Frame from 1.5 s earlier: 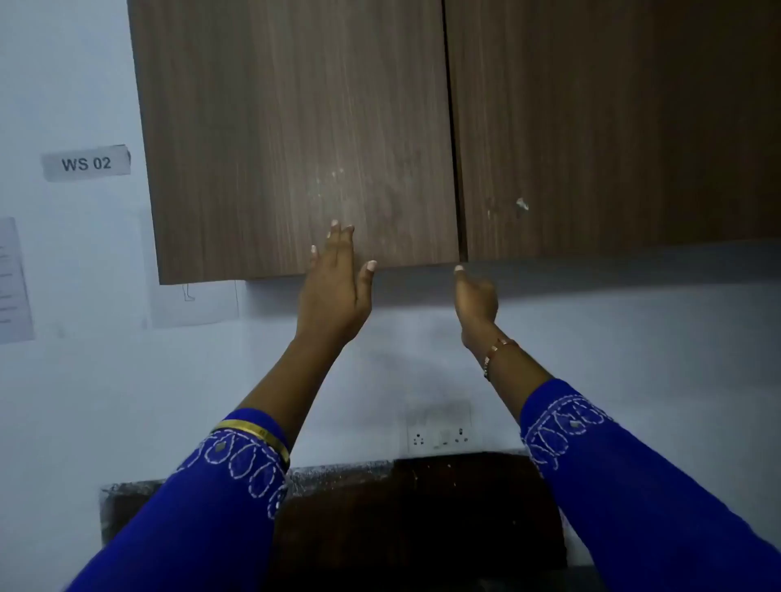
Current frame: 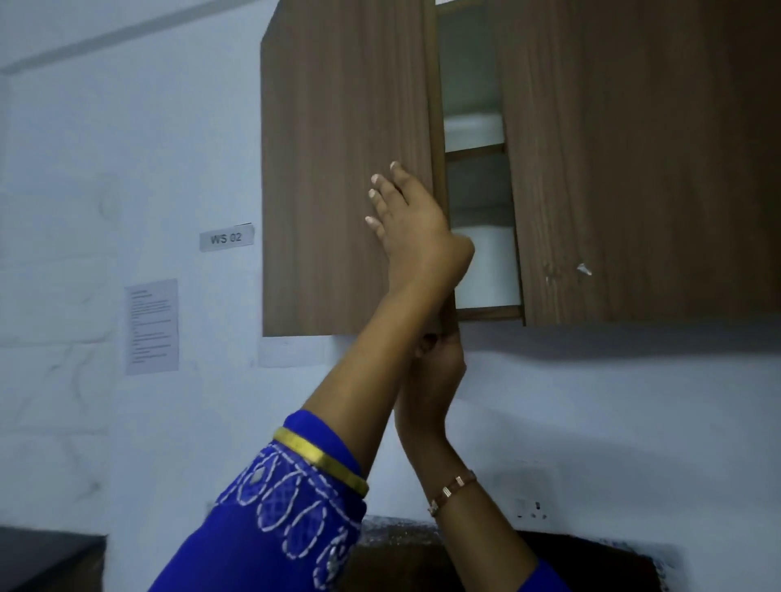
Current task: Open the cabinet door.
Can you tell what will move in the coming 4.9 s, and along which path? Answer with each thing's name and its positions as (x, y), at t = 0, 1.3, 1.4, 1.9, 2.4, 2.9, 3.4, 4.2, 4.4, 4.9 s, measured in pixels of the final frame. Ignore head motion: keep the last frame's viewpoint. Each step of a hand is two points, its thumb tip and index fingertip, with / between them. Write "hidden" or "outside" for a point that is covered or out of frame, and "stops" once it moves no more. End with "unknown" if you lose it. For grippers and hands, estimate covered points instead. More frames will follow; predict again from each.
wooden cabinet door with white inside: (354, 165) (82, 178) (87, 180) (112, 186) (112, 186) (112, 186) (112, 186) hidden hidden hidden
wooden cabinet door with white inside: (641, 159) (641, 159) (641, 159) (641, 159) (641, 159) (641, 159) (657, 170) (752, 120) outside outside
left hand: (440, 244)/(390, 164) outside outside outside (365, 328)/(362, 269) (534, 351)/(520, 307) (513, 309)/(505, 277) (675, 199)/(649, 191) (775, 181)/(755, 151) outside
right hand: (402, 317)/(418, 288) outside outside (129, 373)/(154, 320) (410, 358)/(421, 310) (562, 352)/(565, 299) (561, 318)/(561, 260) (647, 320)/(672, 235) (709, 310)/(764, 210) outside

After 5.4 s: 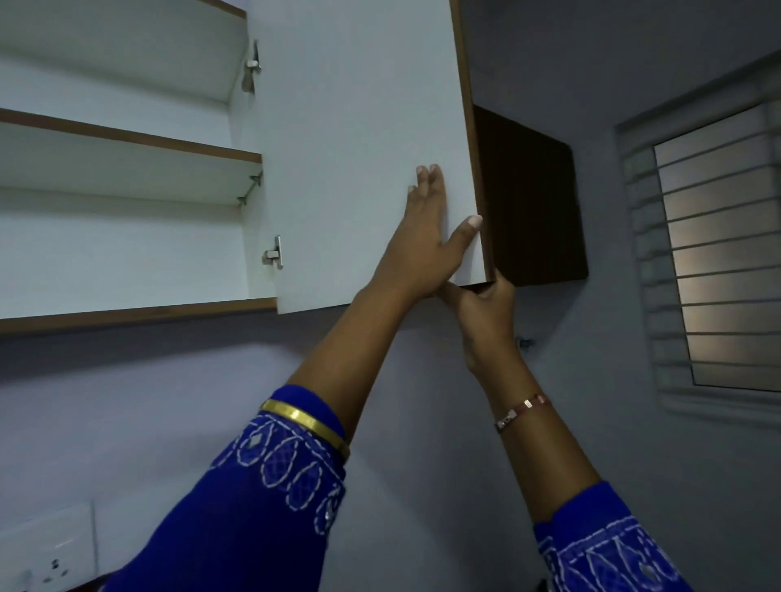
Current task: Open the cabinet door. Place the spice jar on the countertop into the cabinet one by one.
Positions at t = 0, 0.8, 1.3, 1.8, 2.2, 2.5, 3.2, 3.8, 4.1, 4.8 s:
wooden cabinet door with white inside: (366, 146) (355, 236) (355, 236) hidden hidden hidden hidden hidden hidden hidden
left hand: (477, 212)/(431, 160) (335, 312)/(319, 271) outside outside unknown
right hand: (427, 278)/(447, 253) (379, 344)/(389, 319) (53, 566)/(68, 526) outside outside outside unknown

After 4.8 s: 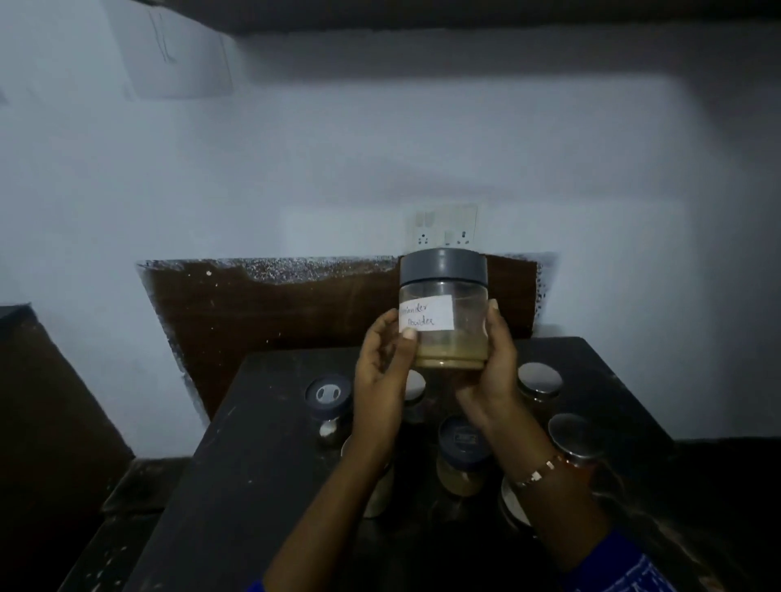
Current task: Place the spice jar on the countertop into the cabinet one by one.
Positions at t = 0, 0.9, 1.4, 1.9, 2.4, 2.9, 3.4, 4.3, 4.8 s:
grey-lidded coriander powder jar: (444, 309) (374, 30) outside outside outside stops
steel-lidded fennel jar: (376, 486) hidden hidden hidden hidden hidden hidden (360, 466) (367, 452)
left hand: (420, 328)/(412, 309) (365, 61)/(326, 17) outside outside outside outside (254, 91)/(252, 70) (346, 434)/(350, 422) (338, 434)/(362, 440)
right hand: (485, 303)/(446, 300) (388, 41)/(386, 44) outside outside outside outside (287, 102)/(289, 60) (346, 486)/(362, 423) (368, 440)/(376, 402)

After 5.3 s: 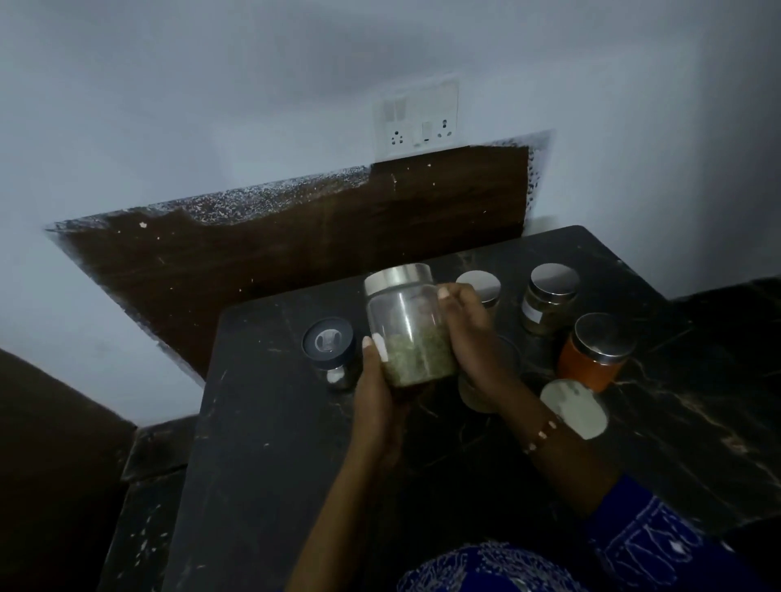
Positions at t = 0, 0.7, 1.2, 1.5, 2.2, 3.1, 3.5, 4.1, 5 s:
steel-lidded fennel jar: (410, 326) (428, 293) (406, 211) outside outside outside outside outside outside
left hand: (374, 336)/(410, 334) (398, 321)/(393, 298) (376, 247)/(369, 217) (286, 1)/outside outside outside outside outside (313, 29)/outside
right hand: (439, 289)/(428, 289) (457, 271)/(430, 280) (420, 203)/(408, 208) outside outside outside outside outside (376, 39)/outside

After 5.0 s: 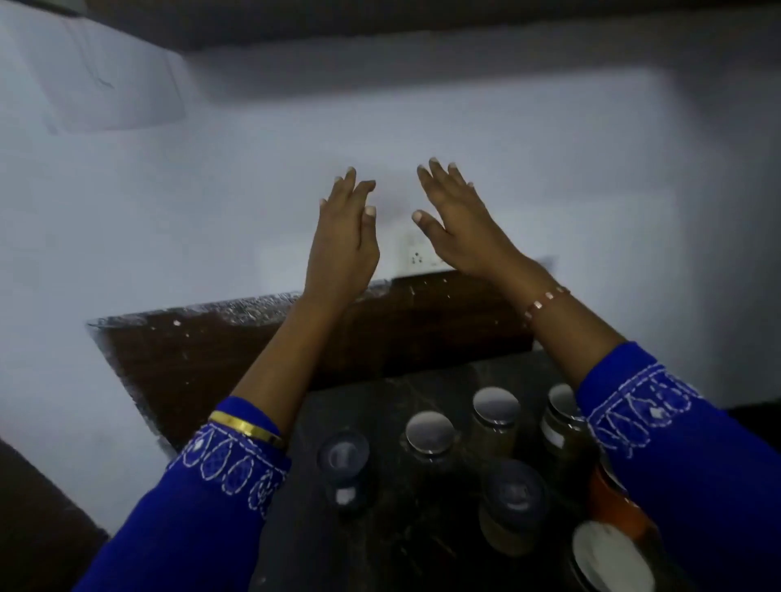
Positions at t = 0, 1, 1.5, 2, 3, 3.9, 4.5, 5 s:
grey-lidded garam masala jar: (512, 507) (516, 517) (471, 533) (449, 486) (466, 217) outside outside outside
left hand: (367, 204)/(371, 180) (483, 504)/(485, 475) (432, 482)/(458, 486) (412, 450)/(446, 457) (432, 218)/(421, 198) outside outside outside
right hand: (415, 210)/(423, 165) (501, 531)/(500, 484) (504, 479)/(504, 484) (497, 443)/(484, 438) (485, 221)/(487, 205) outside outside outside

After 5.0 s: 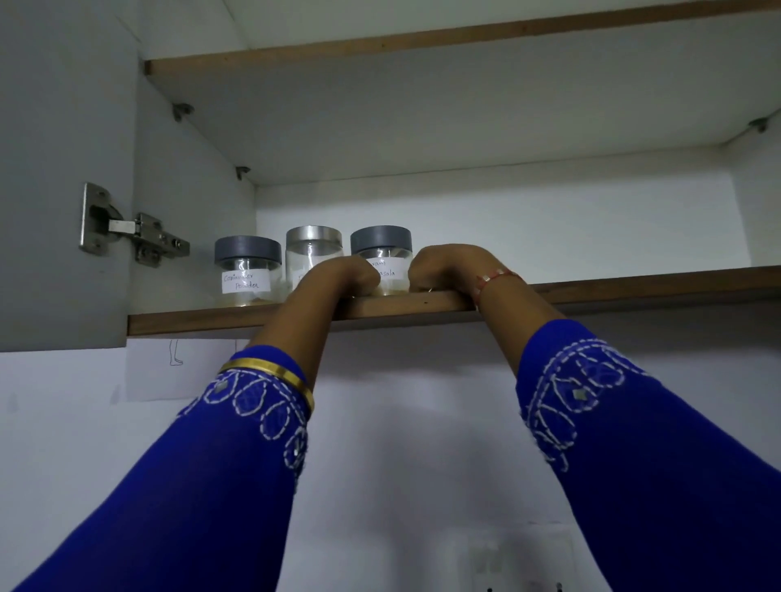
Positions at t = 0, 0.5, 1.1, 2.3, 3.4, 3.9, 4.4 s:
left hand: (360, 280)/(363, 286) (351, 269)/(350, 266) (493, 585)/(501, 520) unknown
right hand: (420, 287)/(414, 290) (424, 276)/(414, 267) outside/(603, 553) unknown

